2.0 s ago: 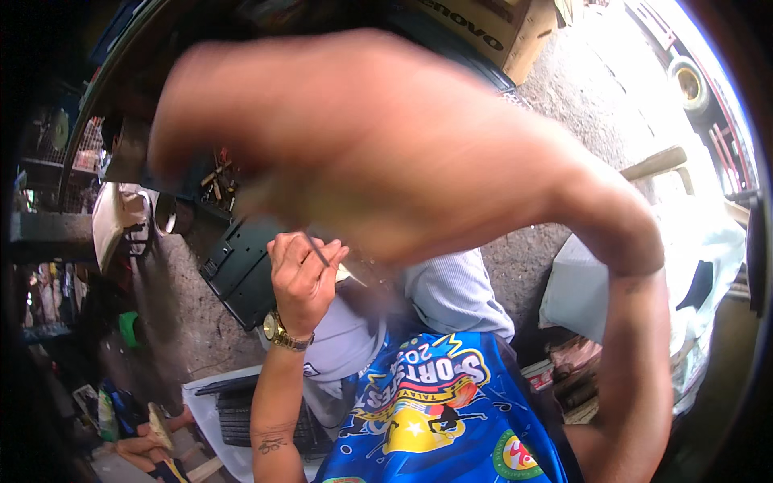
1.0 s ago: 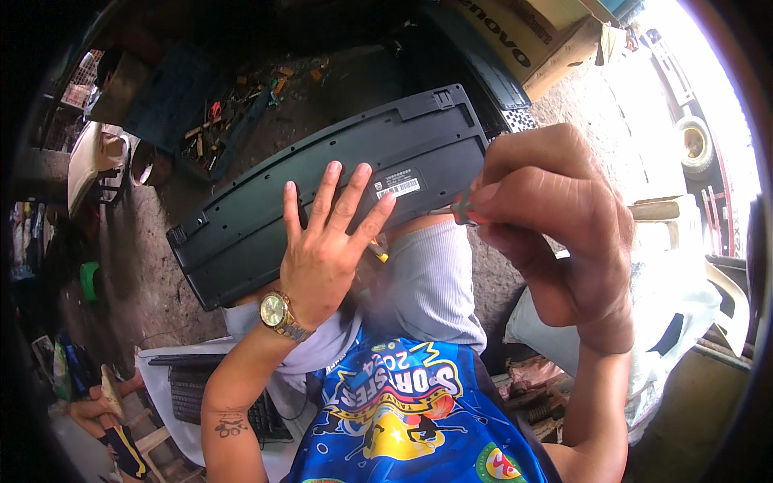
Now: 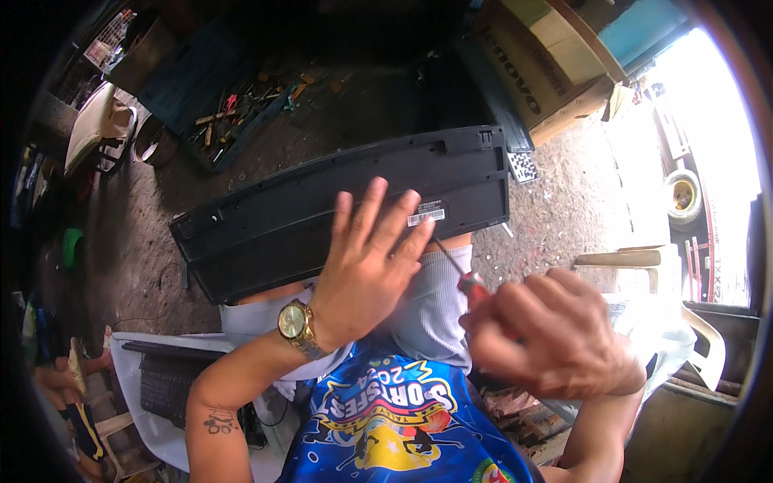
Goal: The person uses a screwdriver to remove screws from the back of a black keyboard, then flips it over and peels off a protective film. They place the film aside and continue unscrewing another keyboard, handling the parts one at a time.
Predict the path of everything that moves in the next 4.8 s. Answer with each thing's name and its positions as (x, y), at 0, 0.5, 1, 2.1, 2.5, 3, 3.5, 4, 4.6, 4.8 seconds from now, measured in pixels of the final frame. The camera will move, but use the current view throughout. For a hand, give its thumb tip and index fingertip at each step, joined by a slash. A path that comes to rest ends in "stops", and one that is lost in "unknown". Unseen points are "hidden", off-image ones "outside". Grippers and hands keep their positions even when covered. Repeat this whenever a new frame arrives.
red-handled screwdriver: (471, 286) (485, 286) (491, 292) (518, 273) (553, 269) (584, 265) (569, 247) (571, 232) (569, 231) (565, 229)
black keyboard body: (344, 211) (351, 209) (351, 209) (351, 209) (362, 208) (375, 207) (366, 207) stops
black keyboard back cover: (344, 211) (351, 209) (351, 209) (351, 209) (362, 208) (375, 207) (366, 207) stops
left hand: (411, 263)/(431, 222) (445, 261)/(468, 245) (456, 265)/(477, 243) (463, 268)/(472, 235) (426, 252)/(426, 187) (433, 245)/(434, 237) (434, 246)/(431, 242) (425, 243)/(421, 242) (428, 244)/(426, 239) (447, 238)/(444, 221)
right hand: (481, 317)/(486, 320) (497, 328)/(487, 318) (503, 332)/(483, 303) (538, 313)/(516, 276) (581, 227)/(588, 199) (604, 287)/(617, 273) (584, 268)/(594, 259) (583, 243)/(591, 223) (575, 245)/(586, 235) (578, 243)/(590, 240)

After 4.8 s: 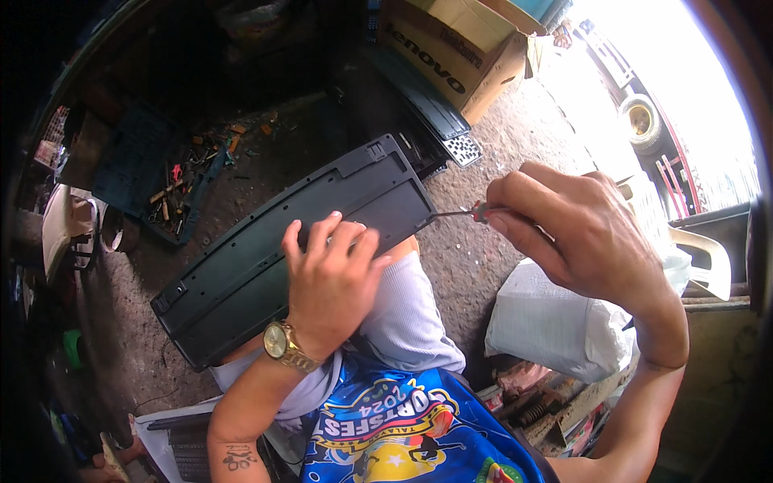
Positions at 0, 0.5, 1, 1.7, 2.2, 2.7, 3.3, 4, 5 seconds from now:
red-handled screwdriver: (481, 213) (475, 203) hidden hidden (511, 125) (517, 226) (460, 190) (453, 198) (490, 200)
black keyboard body: (295, 249) (297, 226) (292, 229) (295, 228) (311, 242) (285, 262) (271, 279) (306, 260) (281, 271)
black keyboard back cover: (295, 249) (297, 226) (292, 229) (295, 228) (311, 242) (285, 262) (271, 279) (306, 260) (281, 271)
left hand: (381, 254)/(372, 239) (440, 218)/(440, 212) (437, 223)/(447, 209) (443, 223)/(442, 208) (388, 115)/(382, 98) (332, 209)/(315, 191) (330, 200)/(323, 193) (352, 198)/(311, 190) (328, 166)/(294, 208)
right hand: (498, 223)/(514, 215) (487, 221)/(508, 202) (487, 234)/(492, 209) (495, 222)/(488, 199) (548, 144)/(539, 116) (484, 221)/(483, 221) (449, 200)/(432, 209) (431, 201)/(422, 216) (467, 211)/(470, 200)

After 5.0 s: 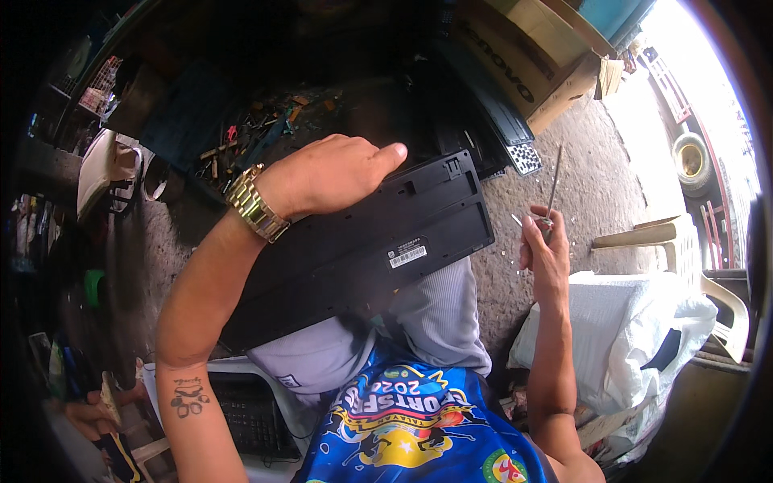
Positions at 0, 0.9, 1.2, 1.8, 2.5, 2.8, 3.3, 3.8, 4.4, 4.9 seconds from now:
red-handled screwdriver: (548, 215) (440, 115) (520, 85) (574, 236) (555, 246) (562, 257) (576, 279) (543, 245) (539, 219) (547, 179)
black keyboard body: (350, 248) (371, 240) (372, 228) (380, 224) (379, 228) (386, 228) (387, 231) (385, 230) (384, 227) (392, 222)
black keyboard back cover: (350, 248) (371, 240) (372, 228) (380, 224) (379, 228) (386, 228) (387, 231) (385, 230) (384, 227) (392, 222)
left hand: (405, 151)/(361, 186) (405, 199)/(367, 183) (404, 200)/(364, 185) (408, 195)/(370, 182) (409, 191)/(367, 183) (410, 191)/(369, 184) (408, 192)/(365, 184) (407, 192)/(365, 186) (396, 188)/(364, 190) (389, 186)/(363, 187)
right hand: (525, 220)/(529, 210) (455, 151)/(446, 131) (528, 109)/(520, 76) (597, 255)/(617, 222) (547, 240)/(550, 213) (497, 258)/(497, 242) (674, 304)/(629, 326) (635, 281)/(598, 285) (666, 240)/(608, 272) (671, 174)/(618, 208)

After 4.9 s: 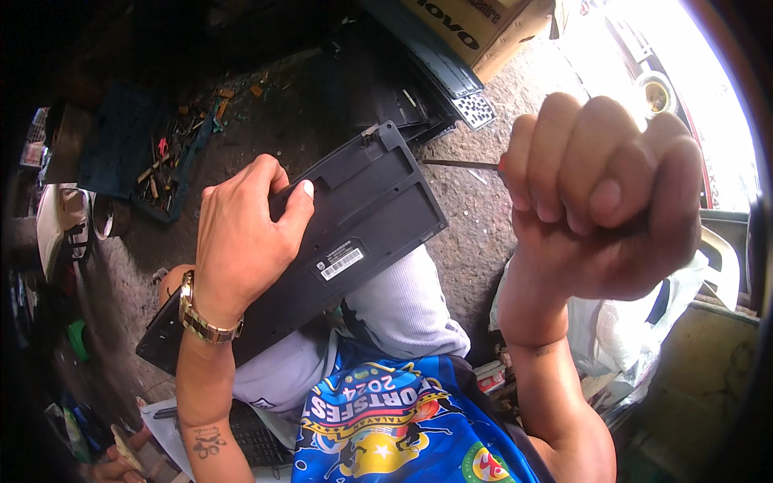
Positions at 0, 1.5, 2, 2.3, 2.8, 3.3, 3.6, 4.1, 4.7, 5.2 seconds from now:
red-handled screwdriver: (498, 167) (448, 67) (437, 59) (417, 65) (398, 65) (406, 64) (415, 69) (441, 63) (471, 77) (482, 62)
left hand: (303, 187)/(274, 195) (315, 192)/(290, 194) (321, 182)/(301, 185) (323, 181)/(304, 185) (335, 177)/(314, 173) (336, 171)/(312, 175) (334, 170)/(310, 177) (330, 172)/(307, 178) (352, 169)/(330, 163) (358, 158)/(344, 152)
right hand: (698, 162)/(619, 214) (593, 3)/(535, 67) (366, 2)/(410, 17) (393, 18)/(452, 20) (387, 26)/(408, 4) (419, 35)/(415, 15) (445, 33)/(417, 11) (457, 50)/(438, 9) (503, 54)/(466, 1) (484, 28)/outside

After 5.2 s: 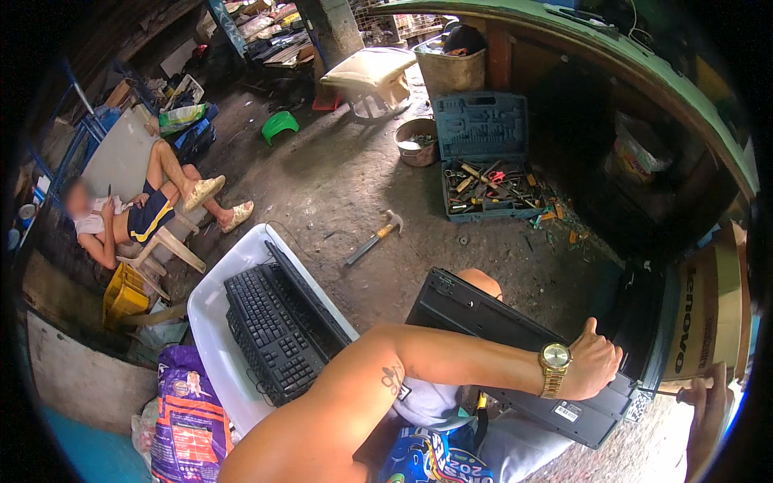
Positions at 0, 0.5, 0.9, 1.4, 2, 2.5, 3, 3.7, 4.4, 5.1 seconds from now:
red-handled screwdriver: (680, 395) (620, 385) (610, 386) (604, 375) (594, 357) (372, 426) (731, 357) (640, 442) (604, 461) hidden
black keyboard body: (525, 356) (516, 358) (506, 358) (514, 363) (502, 370) (517, 337) (518, 342) (520, 349) (529, 363) (520, 365)
black keyboard back cover: (525, 356) (519, 357) (513, 360) (517, 366) (508, 378) (570, 432) (641, 418) hidden hidden hidden
translucent dotted membrane sheet: hidden hidden hidden hidden hidden (525, 345) (528, 349) (532, 355) (542, 368) (538, 362)
clear circuit film: hidden hidden hidden hidden hidden hidden hidden (532, 355) (544, 367) (540, 359)
left hand: (603, 373)/(603, 362) (595, 380)/(595, 369) (534, 326)/(517, 304) (483, 303)/(461, 308) (463, 307)/(475, 306) (469, 322)/(476, 301) (488, 297)/(494, 258) (464, 308)/(464, 274) (470, 303)/(481, 272) (469, 371)/(496, 348)
right hand: (696, 382)/(711, 355) (614, 394)/(628, 365) (587, 387)/(609, 365) (481, 337)/(503, 309) (486, 348)/(501, 319) (443, 443)/(450, 436) (700, 428)/(716, 317) unknown

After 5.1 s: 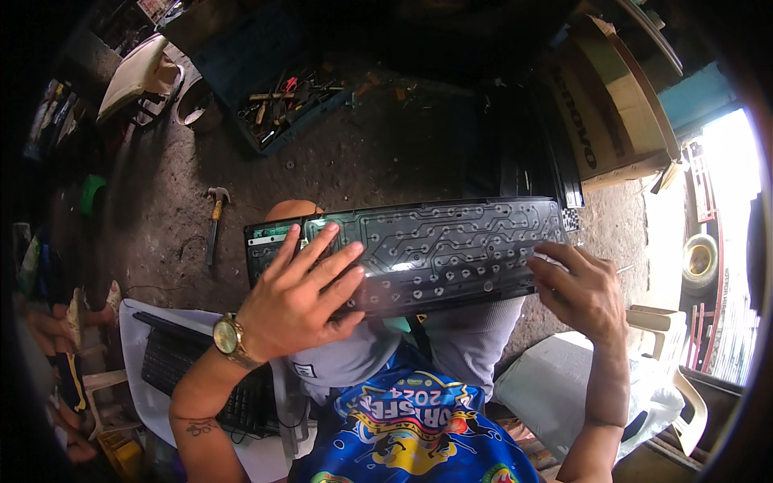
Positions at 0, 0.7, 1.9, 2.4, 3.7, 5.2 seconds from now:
translucent dotted membrane sheet: (417, 256) (432, 217) (401, 293) (414, 297) (615, 14) hidden
clear circuit film: (417, 251) (438, 201) (419, 242) (437, 229) (540, 252) (542, 68)
left hand: (349, 312)/(357, 272) (267, 249)/(262, 237) (394, 325)/(419, 295) (386, 325)/(408, 298) unknown
right hand: (542, 280)/(536, 261) (610, 222)/(618, 212) (456, 236)/(462, 221) (467, 203)/(478, 194) (553, 288)/(549, 293) (589, 50)/(589, 50)

